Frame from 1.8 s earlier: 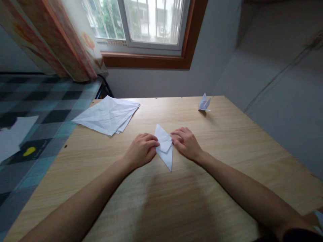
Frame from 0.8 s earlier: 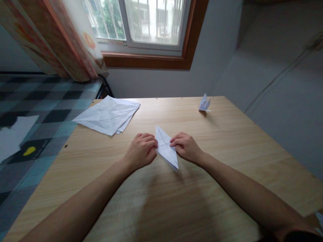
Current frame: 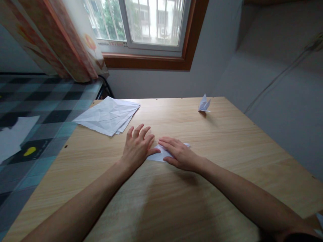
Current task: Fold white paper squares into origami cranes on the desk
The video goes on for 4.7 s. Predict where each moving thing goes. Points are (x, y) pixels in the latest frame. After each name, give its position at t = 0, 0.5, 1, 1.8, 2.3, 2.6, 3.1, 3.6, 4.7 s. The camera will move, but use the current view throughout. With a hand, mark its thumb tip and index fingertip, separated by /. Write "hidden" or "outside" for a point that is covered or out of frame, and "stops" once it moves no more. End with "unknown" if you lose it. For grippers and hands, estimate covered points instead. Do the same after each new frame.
white paper folded into a crane: (164, 152) (165, 152) (165, 145) (166, 145) (167, 145) (167, 147) (165, 146) (169, 149) (164, 145)
left hand: (159, 149)/(155, 139) (159, 150)/(157, 141) (162, 154)/(160, 155) (159, 153)/(165, 150) (164, 157)/(166, 149) (164, 156)/(165, 148) (162, 155)/(165, 150) (161, 155)/(166, 152) (159, 154)/(161, 151)
right hand: (164, 159)/(158, 148) (168, 164)/(165, 142) (167, 156)/(168, 149) (171, 151)/(169, 154) (173, 141)/(167, 138) (171, 141)/(165, 140) (169, 145)/(168, 147) (172, 142)/(170, 136) (169, 152)/(168, 154)

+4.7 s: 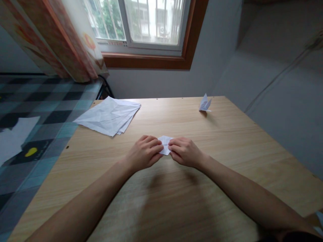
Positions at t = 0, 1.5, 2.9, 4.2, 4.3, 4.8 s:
white paper folded into a crane: (165, 145) (167, 143) (165, 145) (163, 138) (163, 138) (153, 135)
left hand: (161, 153)/(162, 151) (161, 154)/(165, 151) (162, 145)/(153, 139) (163, 142)/(155, 137) (163, 142)/(157, 140) (159, 140)/(161, 142)
right hand: (170, 152)/(170, 153) (171, 141)/(165, 135) (165, 144)/(164, 142) (164, 140)/(170, 134) (164, 140)/(169, 136) (162, 147)/(159, 141)

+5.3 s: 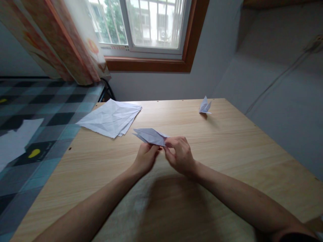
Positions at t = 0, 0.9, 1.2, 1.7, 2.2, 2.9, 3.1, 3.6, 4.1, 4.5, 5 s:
white paper folded into a crane: (153, 137) (162, 144) (162, 147) (165, 150) (163, 146) (163, 146) (160, 142) (160, 146) (163, 137) (162, 136) (165, 135)
right hand: (166, 148)/(162, 143) (164, 143)/(166, 139) (165, 143)/(169, 135) (170, 143)/(167, 139) (166, 147)/(168, 144) (165, 147)/(168, 143) (165, 147)/(163, 143) (167, 147)/(163, 145) (164, 147)/(165, 146) (164, 146)/(169, 136) (164, 146)/(168, 146)

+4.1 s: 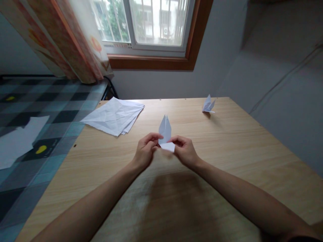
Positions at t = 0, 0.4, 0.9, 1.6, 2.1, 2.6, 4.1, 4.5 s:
white paper folded into a crane: (166, 135) (165, 134) (168, 134) (165, 134) (168, 135) (169, 138) (166, 148) (167, 149)
left hand: (159, 143)/(160, 138) (166, 144)/(159, 143) (168, 145)/(167, 145) (166, 143)/(164, 142) (165, 145)/(162, 141) (168, 148)/(166, 144) (168, 147)/(163, 140) (168, 148)/(162, 141)
right hand: (167, 146)/(168, 145) (167, 145)/(171, 134) (167, 144)/(171, 145) (166, 148)/(170, 143) (168, 144)/(171, 144) (169, 145)/(171, 141) (171, 146)/(173, 135) (170, 147)/(173, 136)

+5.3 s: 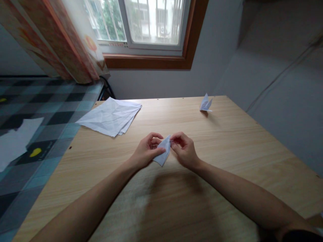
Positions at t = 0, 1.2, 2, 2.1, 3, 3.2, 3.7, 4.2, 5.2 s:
white paper folded into a crane: (164, 151) (163, 149) (163, 148) (164, 148) (164, 144) (165, 143) (166, 143) (166, 132) (166, 131)
left hand: (167, 150)/(162, 141) (165, 148)/(159, 140) (165, 145)/(158, 141) (165, 146)/(159, 141) (169, 153)/(163, 149) (167, 150)/(164, 150) (165, 146)/(163, 151) (152, 136)/(144, 134) (149, 133)/(141, 132)
right hand: (171, 143)/(171, 142) (170, 143)/(171, 140) (166, 143)/(171, 146) (166, 144)/(172, 144) (164, 155)/(166, 146) (165, 152)/(167, 145) (167, 144)/(170, 144) (180, 129)/(184, 128) (184, 127)/(187, 126)

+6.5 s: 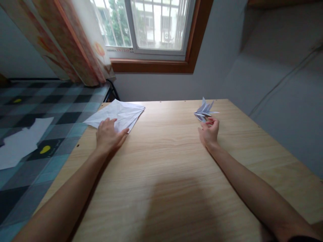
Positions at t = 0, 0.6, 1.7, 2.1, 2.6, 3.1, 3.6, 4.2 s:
creased white paper square: (116, 116) (119, 116) (174, 149) (170, 145) (169, 140) (179, 122) (174, 141) (174, 142)
left hand: (129, 128)/(120, 122) (116, 122)/(115, 123) (168, 157)/(165, 136) (163, 154)/(157, 135) (163, 151)/(154, 133) (160, 144)/(148, 123) (155, 139)/(144, 118) (157, 151)/(163, 148)
right hand: (201, 123)/(208, 119) (202, 123)/(205, 120) (170, 153)/(170, 135) (191, 129)/(191, 121) (190, 126)/(191, 125) (192, 125)/(193, 122) (193, 140)/(194, 140) (188, 147)/(185, 140)

